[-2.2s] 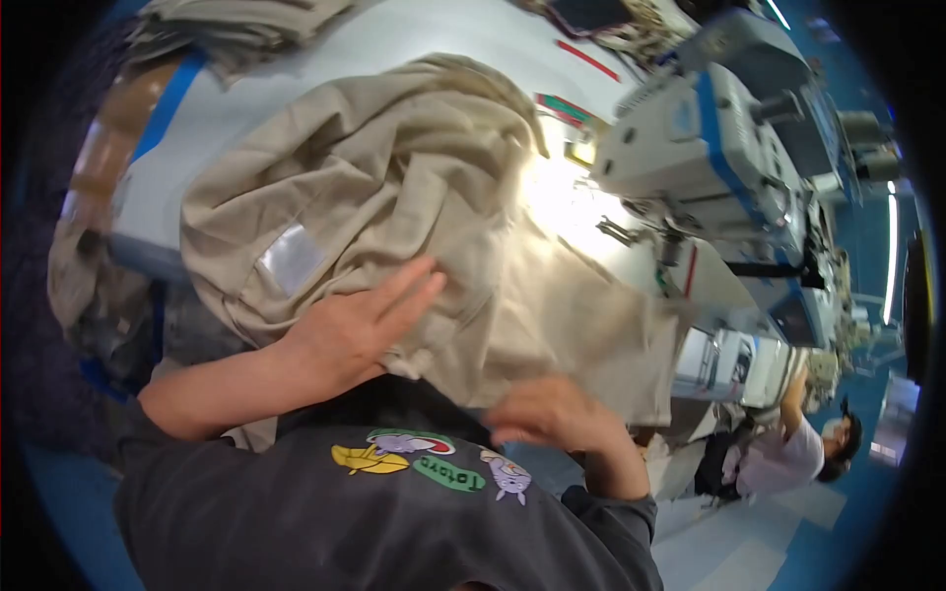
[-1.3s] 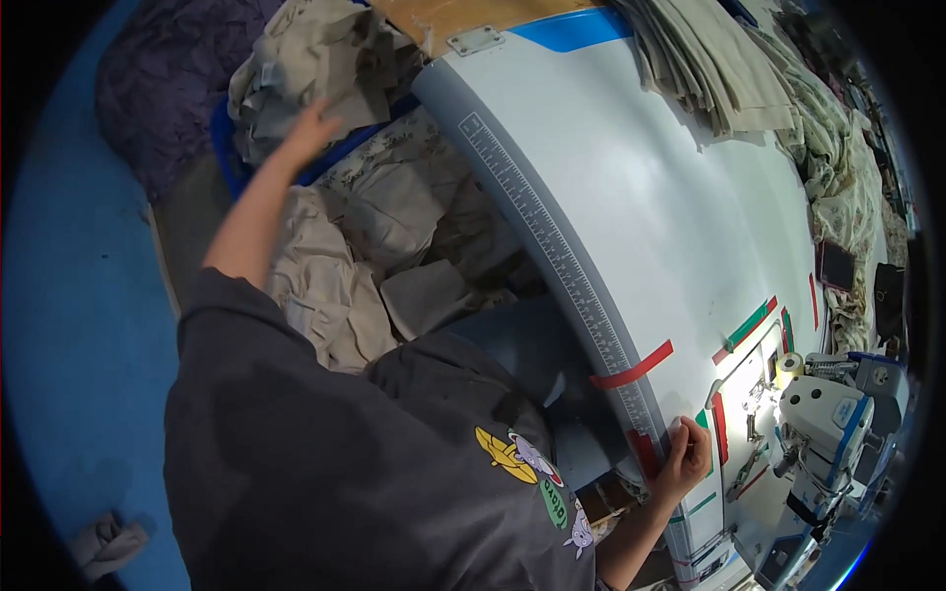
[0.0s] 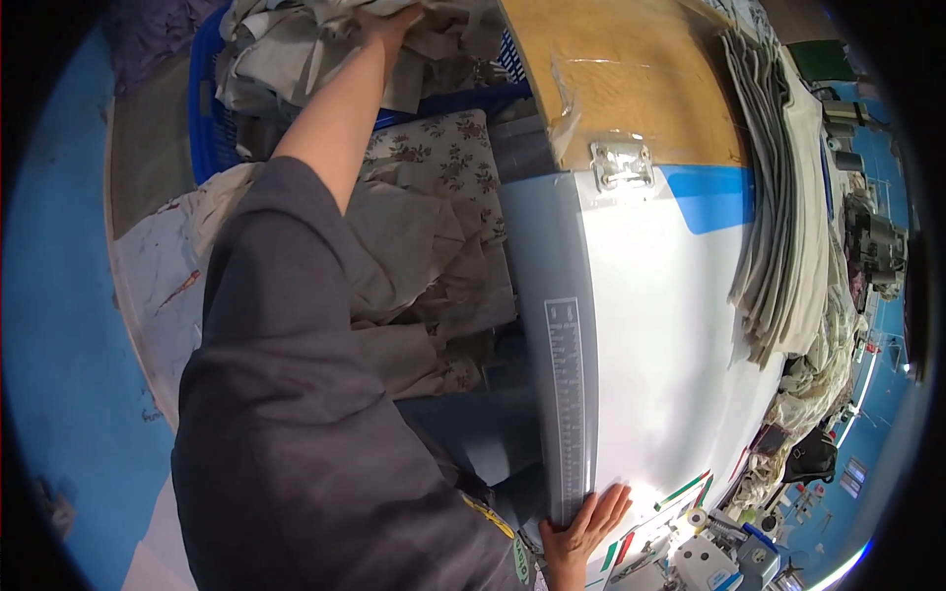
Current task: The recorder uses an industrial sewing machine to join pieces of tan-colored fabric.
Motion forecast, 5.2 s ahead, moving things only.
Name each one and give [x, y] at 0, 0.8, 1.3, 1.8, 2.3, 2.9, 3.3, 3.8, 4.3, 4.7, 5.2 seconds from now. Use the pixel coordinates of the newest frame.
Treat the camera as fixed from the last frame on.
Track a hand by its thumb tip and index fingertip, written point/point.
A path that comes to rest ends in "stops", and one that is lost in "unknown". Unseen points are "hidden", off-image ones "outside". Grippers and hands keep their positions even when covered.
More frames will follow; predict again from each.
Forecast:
large tan fabric cover: [406, 244] [406, 244] [406, 244] [390, 243] [403, 332] [390, 373] [603, 344] [666, 460] [684, 472] [690, 488] [648, 484]
left hand: [411, 10]/[375, 10] [386, 178]/[387, 153] [415, 303]/[418, 264] [380, 298]/[385, 280] [382, 270]/[381, 266] [320, 295]/[345, 271] [812, 246]/[812, 181] [640, 456]/[693, 432] [668, 462]/[692, 444] [664, 494]/[702, 485] [691, 429]/[706, 432]
right hand: [546, 519]/[596, 491] [548, 514]/[592, 489] [560, 496]/[597, 466] [561, 491]/[593, 467] [564, 490]/[595, 466] [562, 486]/[594, 465] [547, 485]/[591, 472] [551, 489]/[583, 484] [557, 510]/[593, 500] [662, 494]/[671, 473] [659, 520]/[677, 508]

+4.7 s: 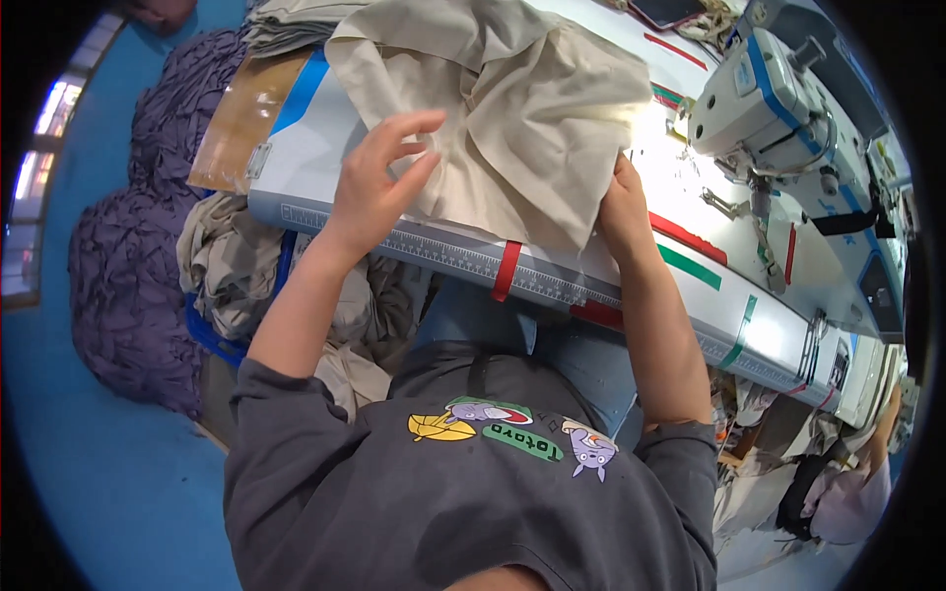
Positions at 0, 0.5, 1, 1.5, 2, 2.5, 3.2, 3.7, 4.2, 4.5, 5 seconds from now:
large tan fabric cover: [495, 118] [511, 169] [508, 173] [468, 147] [557, 253] [512, 243] [525, 184] [454, 91] [420, 31] [348, 9] [449, 134]
left hand: [437, 158]/[444, 111] [502, 107]/[524, 89] [484, 115]/[475, 116] [424, 40]/[433, 34] [535, 327]/[574, 321] [477, 174]/[524, 172] [353, 142]/[339, 93] [346, 104]/[355, 71] [184, 21]/[178, 21] [104, 111]/[93, 107] [405, 235]/[416, 202]
right hand: [580, 152]/[566, 136] [616, 165]/[623, 137] [558, 181]/[562, 163] [565, 167]/[579, 152] [496, 200]/[498, 178] [484, 189]/[486, 173] [590, 50]/[560, 41] [551, 211]/[529, 77] outside outside [596, 89]/[584, 78]

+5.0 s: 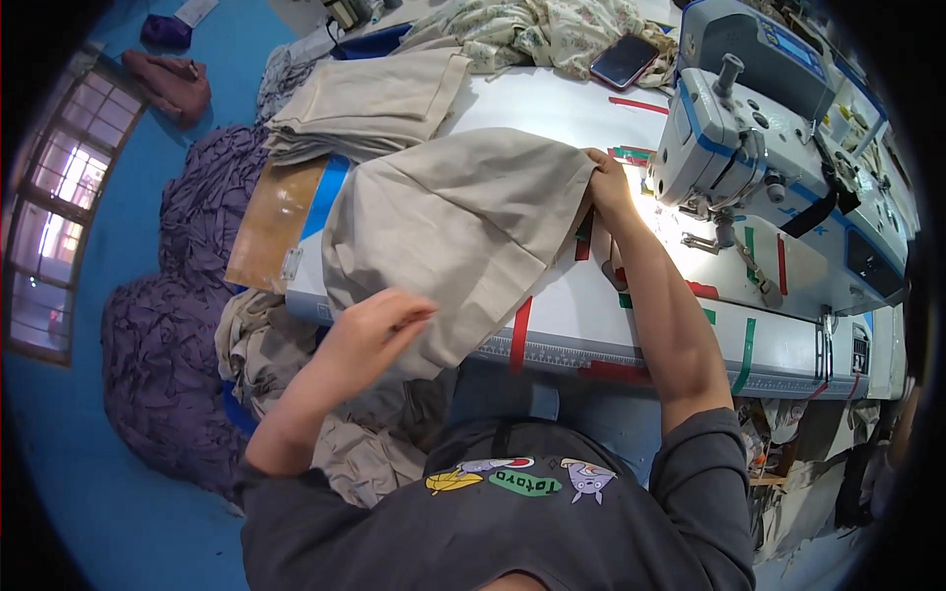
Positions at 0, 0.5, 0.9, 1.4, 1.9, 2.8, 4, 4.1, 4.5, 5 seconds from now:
large tan fabric cover: [451, 236] [443, 250] [379, 219] [414, 222] [355, 196] [477, 240] [525, 289] [529, 286] [542, 272] [530, 257]
left hand: [423, 332]/[428, 304] [484, 209]/[498, 157] [159, 200]/[165, 172] [306, 369]/[315, 357] outside [548, 223]/[548, 167] [601, 232]/[600, 220] [592, 227]/[596, 214] [622, 172]/[621, 162] [627, 299]/[635, 269]
right hand: [572, 167]/[560, 159] [550, 184]/[547, 165] [488, 139]/[480, 130] [561, 140]/[549, 125] [463, 343]/[456, 335] [527, 364]/[516, 332] [664, 311]/[651, 288] [668, 313]/[656, 292] [666, 289]/[651, 265] [681, 262]/[677, 246]

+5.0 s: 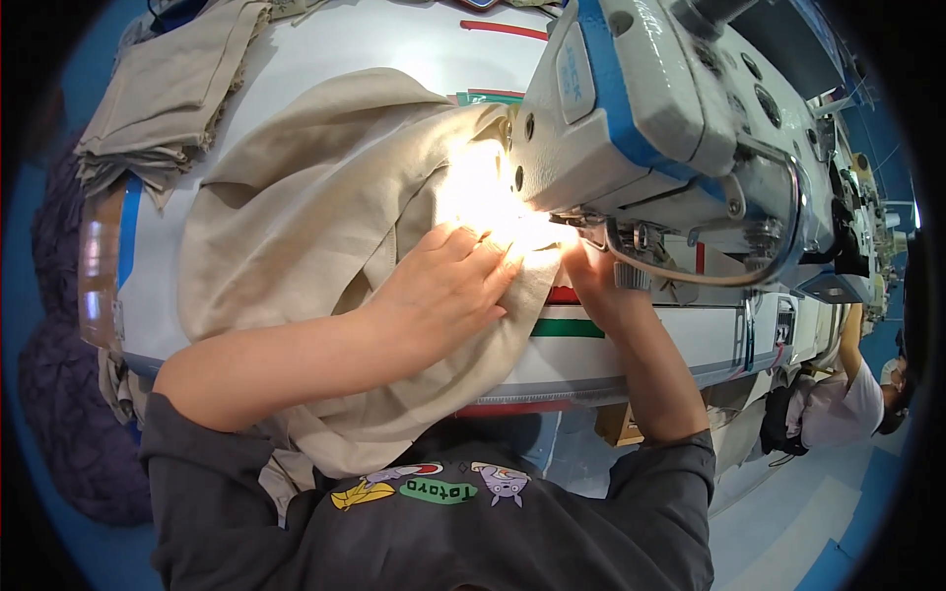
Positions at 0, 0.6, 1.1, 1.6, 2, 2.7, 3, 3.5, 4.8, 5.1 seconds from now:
large tan fabric cover: [355, 259] [352, 249] [339, 248] [355, 239] [360, 240] [349, 235] [347, 241] [353, 274] [365, 307] [402, 339]
left hand: [490, 304]/[501, 261] [449, 302]/[484, 232] [496, 319]/[485, 301] [481, 316]/[467, 307] [485, 317]/[475, 308] [459, 298]/[445, 281] [468, 301]/[520, 258] [504, 307]/[523, 247] [481, 288]/[510, 235] [405, 312]/[427, 259]
right hand: [569, 241]/[563, 218] [590, 228]/[602, 217] [549, 280]/[531, 264] [541, 249]/[547, 235] [537, 251]/[540, 237] [541, 247]/[541, 229] [540, 246]/[532, 225] [557, 233]/[565, 212] [420, 439]/[411, 412] [482, 476]/[478, 464]

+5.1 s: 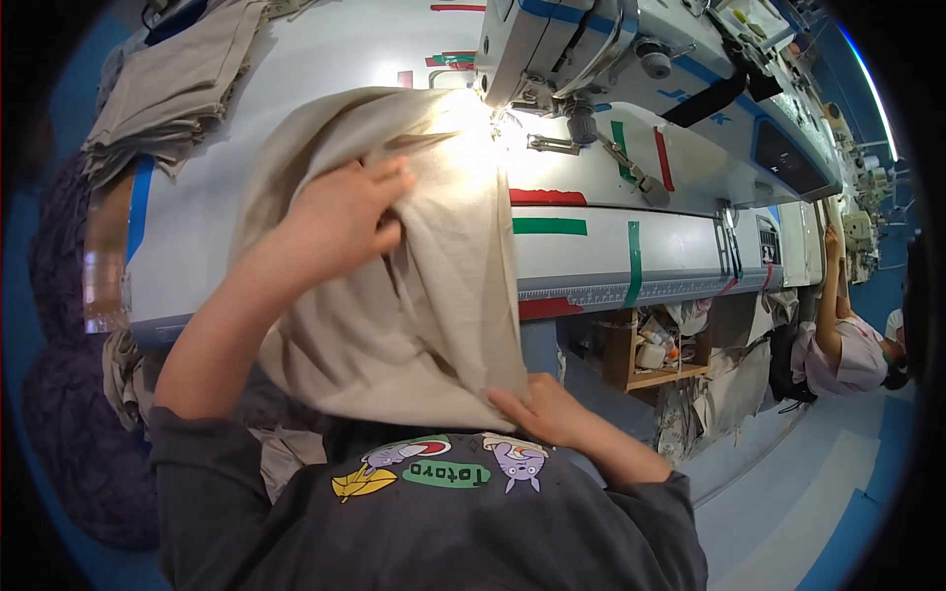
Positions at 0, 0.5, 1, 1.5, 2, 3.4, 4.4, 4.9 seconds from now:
large tan fabric cover: [399, 259] [393, 244] [378, 241] [377, 235] [391, 238] [385, 225] [385, 228] [377, 229]
metal swing-arm seam guide: [639, 174] [639, 174] [563, 208] [543, 181] [543, 178] [547, 148] stops
left hand: [400, 232]/[417, 182] [478, 237]/[501, 217] [478, 223]/[512, 192] [479, 234]/[509, 180] [510, 215]/[517, 207] [444, 164]/[454, 152] [451, 165]/[457, 143] [351, 171]/[377, 135]
right hand: [491, 398]/[487, 396] [560, 335]/[559, 314] [549, 254]/[561, 187] [520, 258]/[500, 228] [552, 195]/[555, 164] [521, 225]/[503, 192] [481, 315]/[466, 319] [496, 353]/[507, 354]

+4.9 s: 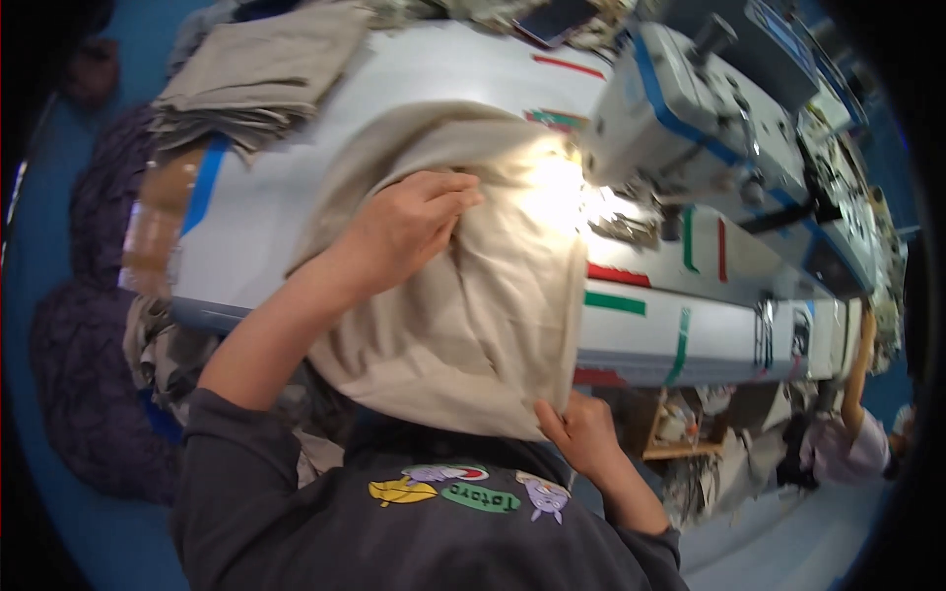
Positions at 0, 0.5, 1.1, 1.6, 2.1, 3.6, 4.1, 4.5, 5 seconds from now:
large tan fabric cover: [451, 273] [435, 269] [475, 252] [479, 176] [457, 171] [479, 195] [474, 194] [477, 181] [470, 180]
rectangular tan fabric panel: [266, 62] [261, 64] [345, 282] [431, 303] [437, 314] [446, 344] [441, 341] [434, 325] [428, 323]
left hand: [437, 213]/[470, 183] [256, 63]/[252, 59] [471, 322]/[469, 319] [484, 411]/[489, 402] [530, 249]/[521, 221] [544, 278]/[532, 260] [565, 272]/[553, 262] [554, 275]/[547, 260] [552, 270]/[543, 253]
right hand: [537, 409]/[545, 411] [589, 348]/[579, 330] [558, 388]/[551, 381] [541, 412]/[530, 404] [555, 430]/[547, 420] [549, 458]/[551, 456] [546, 454]/[551, 454] [580, 320]/[599, 279] [578, 374]/[558, 358]

